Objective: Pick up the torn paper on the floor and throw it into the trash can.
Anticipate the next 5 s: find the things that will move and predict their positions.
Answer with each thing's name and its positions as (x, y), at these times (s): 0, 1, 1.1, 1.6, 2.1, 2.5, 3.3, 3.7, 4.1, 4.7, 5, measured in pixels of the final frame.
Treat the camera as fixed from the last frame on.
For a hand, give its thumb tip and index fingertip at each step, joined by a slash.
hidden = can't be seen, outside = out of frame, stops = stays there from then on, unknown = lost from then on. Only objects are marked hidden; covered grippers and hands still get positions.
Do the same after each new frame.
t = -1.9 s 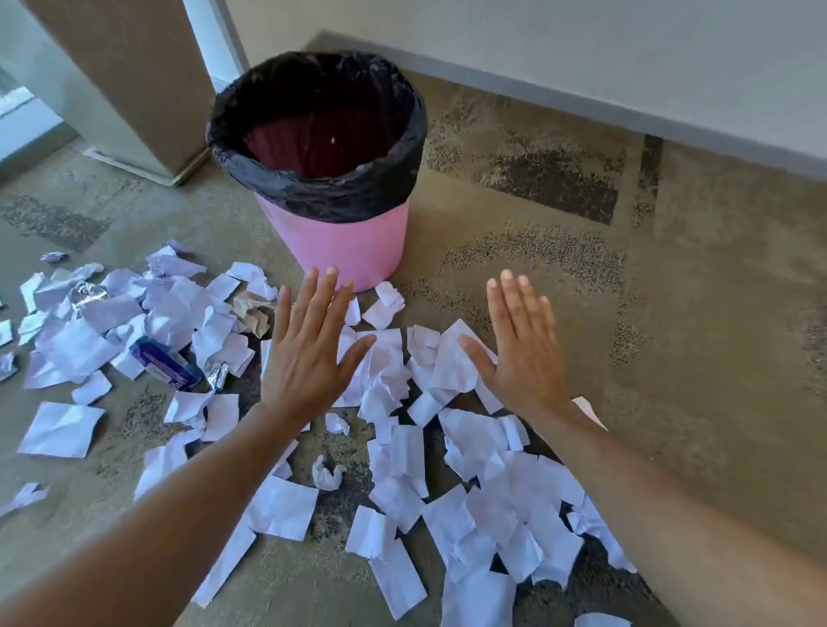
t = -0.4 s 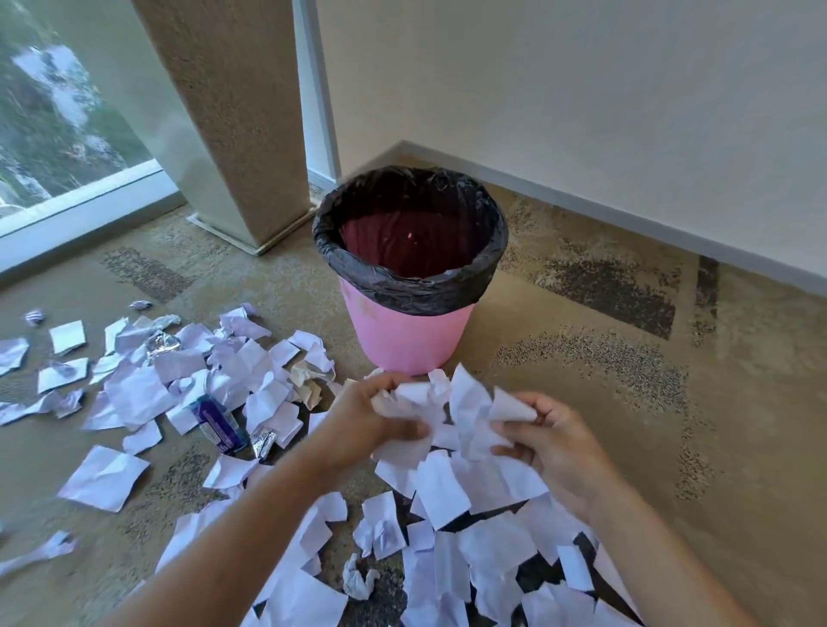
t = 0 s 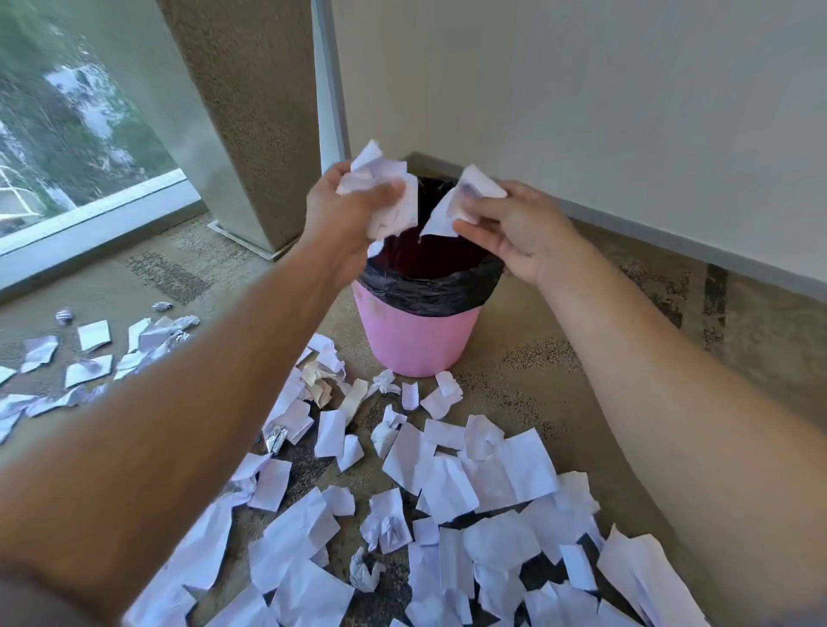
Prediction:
handful of torn white paper: (437, 478) (437, 478) (537, 553) (522, 603) (487, 566) (454, 422) hidden hidden hidden hidden hidden
handful of torn white paper: (507, 540) (507, 540) (584, 607) (541, 622) (555, 609) (543, 428) hidden hidden hidden hidden hidden
bunch of torn white paper: hidden hidden hidden hidden hidden hidden (482, 625) (482, 625) outside outside outside
left hand: (402, 189)/(378, 171) (522, 532)/(497, 449) (526, 572)/(507, 480) outside/(521, 587) (474, 571)/(481, 561) (465, 428)/(452, 399) (410, 223)/(397, 213) (476, 504)/(461, 449) outside/(461, 568) outside/(485, 608) outside/(472, 617)
right hand: (462, 205)/(470, 193) (566, 535)/(595, 494) (561, 572)/(586, 525) outside/(527, 587) (558, 607)/(545, 601) (526, 425)/(542, 410) (478, 241)/(487, 215) (517, 472)/(525, 442) outside/(484, 572) outside/(494, 600) outside/(484, 625)

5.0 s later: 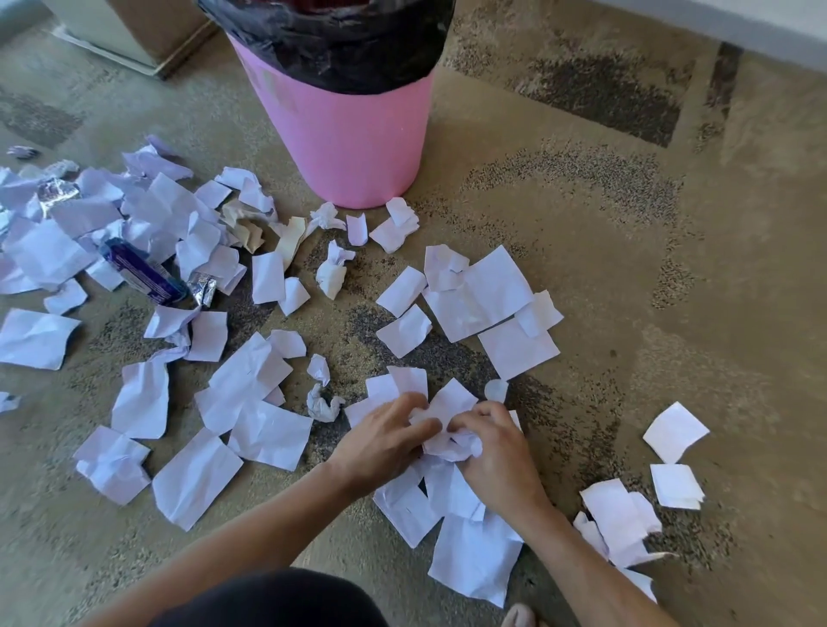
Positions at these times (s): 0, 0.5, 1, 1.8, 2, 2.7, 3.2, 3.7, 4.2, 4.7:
bunch of torn white paper: (446, 433) (438, 326) outside hidden hidden hidden hidden hidden hidden hidden
handful of white and beige paper scraps: hidden hidden hidden (324, 231) (324, 231) (343, 252) (351, 254) (362, 278) (341, 262) (237, 14)
handful of torn white paper: hidden hidden hidden (391, 221) (391, 221) (391, 221) (384, 240) (393, 271) (414, 282) (418, 42)
left hand: (422, 440)/(434, 424) (411, 318)/(405, 319) outside outside (315, 184)/(286, 180) (348, 249)/(314, 226) (375, 269)/(345, 223) (377, 290)/(371, 259) (356, 275)/(342, 272) (310, 74)/(307, 56)
right hand: (462, 453)/(447, 430) (447, 336)/(447, 315) outside outside (458, 158)/(467, 153) (419, 253)/(433, 229) (380, 249)/(376, 218) (388, 291)/(386, 258) (426, 275)/(425, 262) (470, 54)/(470, 20)

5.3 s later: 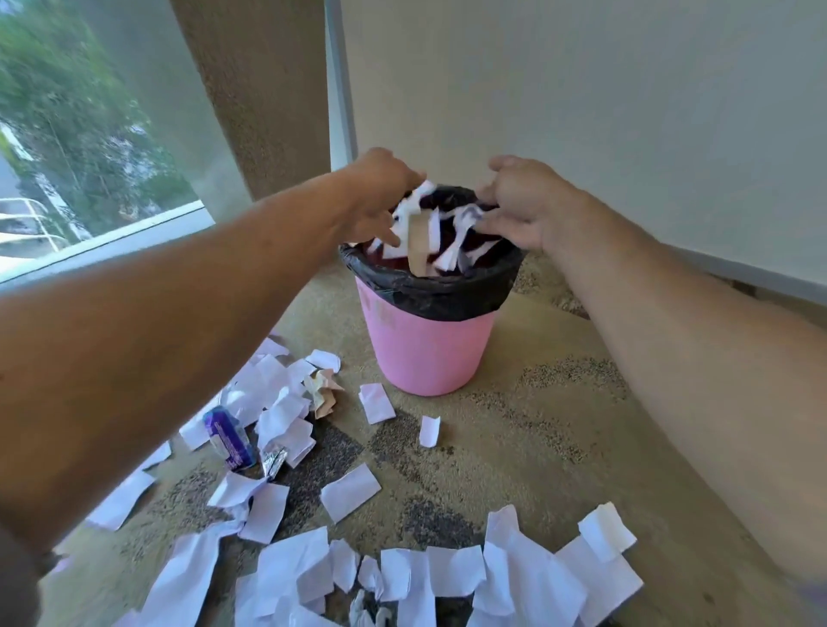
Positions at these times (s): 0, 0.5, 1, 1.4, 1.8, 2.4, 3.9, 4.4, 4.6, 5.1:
bunch of torn white paper sheets: (523, 571) (523, 571) (505, 603) outside outside (507, 513) (435, 295) stops
left hand: (423, 180)/(401, 170) (459, 370)/(455, 370) (461, 606)/(440, 518) outside/(489, 608) outside (448, 482)/(464, 455) (546, 324)/(533, 336) outside/(562, 588) outside outside
right hand: (479, 200)/(478, 175) (520, 359)/(516, 345) (544, 566)/(564, 521) outside/(501, 578) outside (567, 522)/(569, 472) (615, 370)/(610, 378) outside outside outside

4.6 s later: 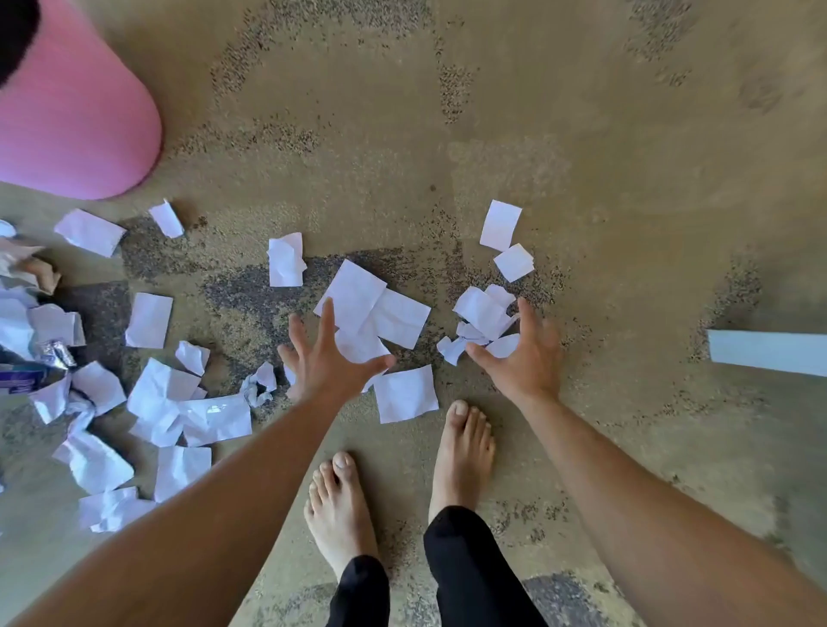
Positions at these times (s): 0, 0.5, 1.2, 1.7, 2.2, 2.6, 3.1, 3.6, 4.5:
torn white paper pieces: (406, 393) (411, 389) (390, 370) (263, 296) outside outside hidden hidden hidden
handful of small white paper scraps: (483, 317) (458, 318) (440, 342) (360, 272) outside outside hidden hidden hidden
left hand: (392, 358)/(329, 298) (438, 410)/(401, 334) (382, 390)/(394, 379) (258, 309)/(247, 284) outside outside outside (325, 232)/(295, 197) (393, 353)/(377, 289)
right hand: (467, 343)/(518, 303) (432, 337)/(459, 296) (429, 353)/(430, 338) (345, 285)/(359, 254) outside outside outside (464, 211)/(471, 189) (467, 269)/(494, 234)

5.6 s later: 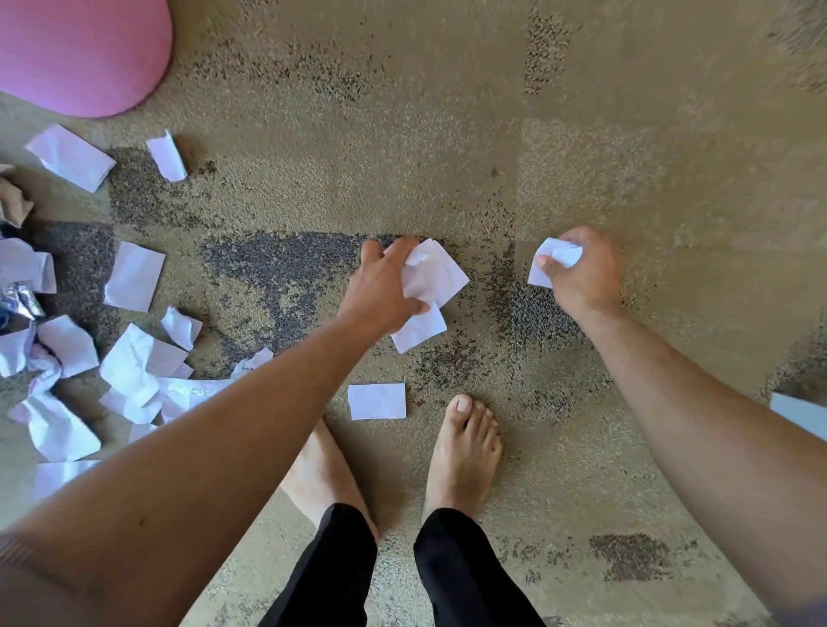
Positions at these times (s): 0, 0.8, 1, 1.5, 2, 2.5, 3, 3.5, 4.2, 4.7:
bunch of torn white paper sheets: (426, 287) (422, 304) (415, 317) (406, 330) (227, 199) outside outside stops
small white paper squares: (553, 259) (435, 281) (431, 297) (388, 289) hidden hidden hidden hidden hidden hidden
handful of torn white paper: (152, 378) (152, 378) (152, 378) (152, 378) (152, 378) (152, 378) (152, 378) (152, 378) (162, 393) (174, 398)
left hand: (425, 306)/(414, 239) (406, 294)/(408, 273) (405, 311)/(402, 305) (389, 318)/(393, 296) outside unknown
right hand: (541, 257)/(557, 241) (420, 299)/(440, 271) (410, 311)/(430, 290) (370, 311)/(374, 295) (31, 163)/(59, 121) unknown

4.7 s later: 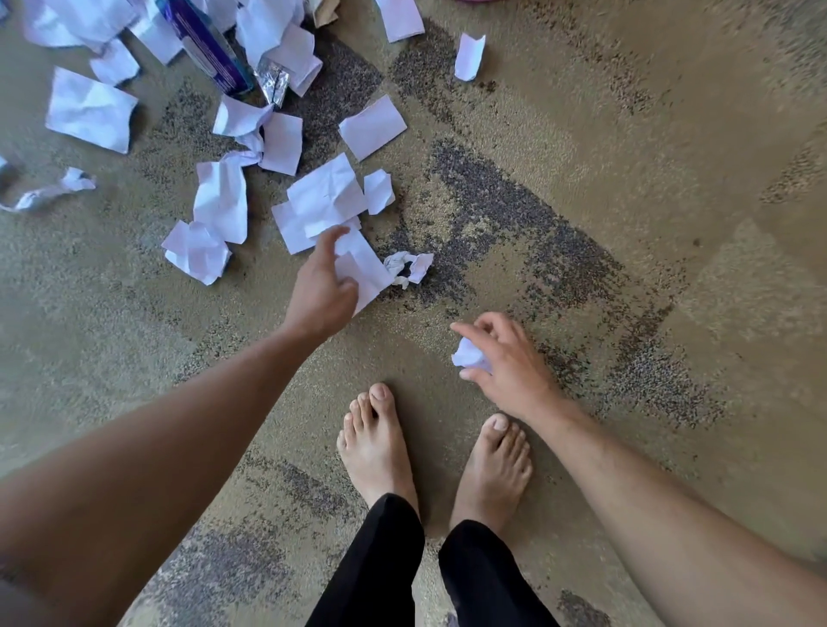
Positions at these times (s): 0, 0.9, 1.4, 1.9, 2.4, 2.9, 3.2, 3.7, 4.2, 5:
handful of torn white paper: (342, 246) (331, 247) (327, 235) (339, 249) (345, 193) outside outside outside outside hidden
small white scraps and crumpled paper: (470, 354) (472, 350) (404, 285) (406, 282) (467, 168) outside outside hidden hidden hidden
left hand: (341, 283)/(346, 227) (337, 253)/(319, 240) (343, 238)/(317, 181) (344, 239)/(322, 236) (335, 123)/(317, 158) unknown
right hand: (465, 376)/(456, 329) (467, 340)/(473, 326) (399, 278)/(383, 241) (410, 275)/(404, 265) (458, 169)/(479, 152) unknown

